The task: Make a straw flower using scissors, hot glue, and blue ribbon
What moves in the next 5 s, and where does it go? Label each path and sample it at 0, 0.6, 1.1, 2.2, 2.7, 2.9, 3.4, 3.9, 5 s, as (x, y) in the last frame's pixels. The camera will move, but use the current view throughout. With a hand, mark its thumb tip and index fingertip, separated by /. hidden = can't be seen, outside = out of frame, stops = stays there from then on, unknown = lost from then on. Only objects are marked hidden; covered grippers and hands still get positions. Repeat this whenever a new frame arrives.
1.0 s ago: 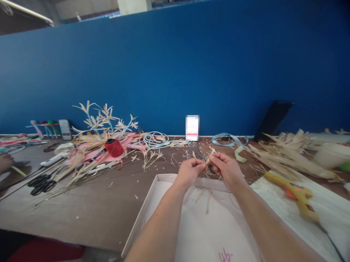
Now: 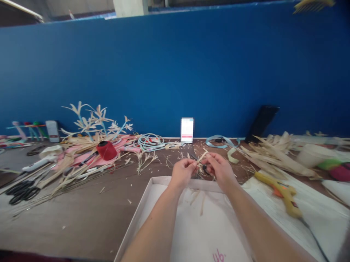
yellow hot glue gun: (281, 190) (281, 190) (283, 189) (243, 155) (219, 145) (213, 151) (210, 157) (208, 159) (207, 161)
thin stem with straw petal: (201, 158) (198, 157) (199, 158) (194, 154) (186, 151) stops
left hand: (198, 162)/(198, 165) (194, 161)/(195, 163) (196, 163)/(196, 165) (191, 159)/(192, 162) (185, 155)/(187, 158) stops
right hand: (208, 154)/(207, 155) (255, 164)/(252, 163) (280, 199)/(297, 209) (241, 174)/(241, 166) (221, 160)/(222, 165) (214, 166)/(213, 168) (212, 170)/(210, 171) stops

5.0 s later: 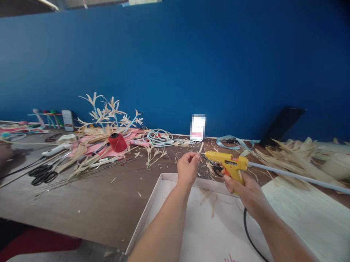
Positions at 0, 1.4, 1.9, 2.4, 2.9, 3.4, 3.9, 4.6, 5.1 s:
yellow hot glue gun: (230, 163) (230, 163) (233, 162) (231, 162) (231, 163) (233, 162) (264, 176) (305, 194) (302, 196)

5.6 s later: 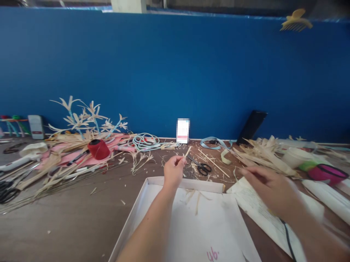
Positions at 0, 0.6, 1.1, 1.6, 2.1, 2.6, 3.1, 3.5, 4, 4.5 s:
thin stem with straw petal: (187, 153) (189, 152) (193, 155) (193, 155) (192, 154) (187, 149) (188, 150) (182, 153) (176, 154) (177, 154)
left hand: (184, 158)/(186, 159) (185, 159)/(187, 160) (189, 162)/(190, 163) (189, 162)/(190, 163) (188, 161)/(189, 162) (185, 156)/(185, 156) (185, 157)/(186, 155) (178, 152)/(180, 152) (179, 154)/(179, 157) (180, 154)/(180, 158)
right hand: (244, 172)/(243, 173) (194, 153)/(191, 154) (193, 155)/(193, 154) (194, 156)/(193, 155) (195, 155)/(194, 152) (185, 160)/(184, 159) (186, 160)/(186, 159) (184, 163)/(183, 163) (180, 168)/(179, 165) (181, 166)/(180, 160)

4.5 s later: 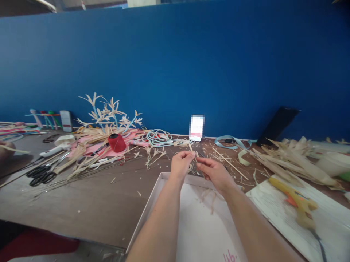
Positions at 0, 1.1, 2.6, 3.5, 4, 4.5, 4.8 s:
thin stem with straw petal: (192, 151) (191, 151) (196, 150) stops
left hand: (196, 152)/(195, 155) (195, 152)/(194, 156) (199, 156)/(201, 156) (200, 156)/(202, 155) stops
right hand: (197, 164)/(195, 158) (198, 163)/(195, 158) (200, 158)/(201, 155) stops

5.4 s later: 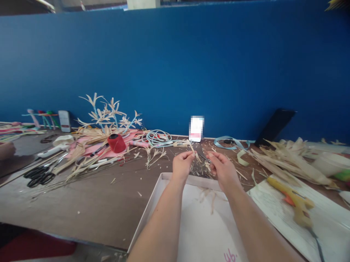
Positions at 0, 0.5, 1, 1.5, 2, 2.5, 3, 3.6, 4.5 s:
thin stem with straw petal: (192, 149) (195, 151) (195, 151) (196, 151) (196, 151) (198, 151) (204, 152) stops
narrow straw petal strip: (212, 205) (212, 205) (212, 205) (215, 207) (214, 152) stops
left hand: (195, 154)/(196, 152) (197, 156)/(198, 153) (198, 156)/(198, 154) (198, 157)/(199, 155) (200, 157)/(199, 156) (202, 158)/(202, 156) (205, 159)/(206, 158) stops
right hand: (208, 154)/(208, 153) (215, 175)/(214, 178) (219, 203)/(225, 210) (225, 207)/(224, 213) (211, 156)/(211, 158) stops

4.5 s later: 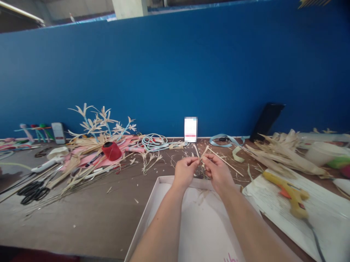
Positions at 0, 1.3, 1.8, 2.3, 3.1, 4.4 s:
yellow hot glue gun: (289, 191) (289, 191) (289, 191) (289, 188) (227, 145) (214, 161)
thin stem with straw petal: (197, 152) (196, 153) (197, 155) (198, 155) (186, 151) (185, 151)
narrow straw petal strip: (204, 153) (202, 154) (204, 155) (205, 156) (191, 149) (189, 149)
left hand: (200, 161)/(201, 160) (199, 161)/(200, 162) (200, 163)/(200, 163) (200, 164)/(201, 164) (191, 157)/(192, 157) (189, 156)/(190, 156)
right hand: (203, 156)/(204, 157) (209, 155)/(211, 151) (297, 203)/(298, 205) (288, 197)/(305, 211) (221, 161)/(221, 155) (208, 172)/(209, 172)

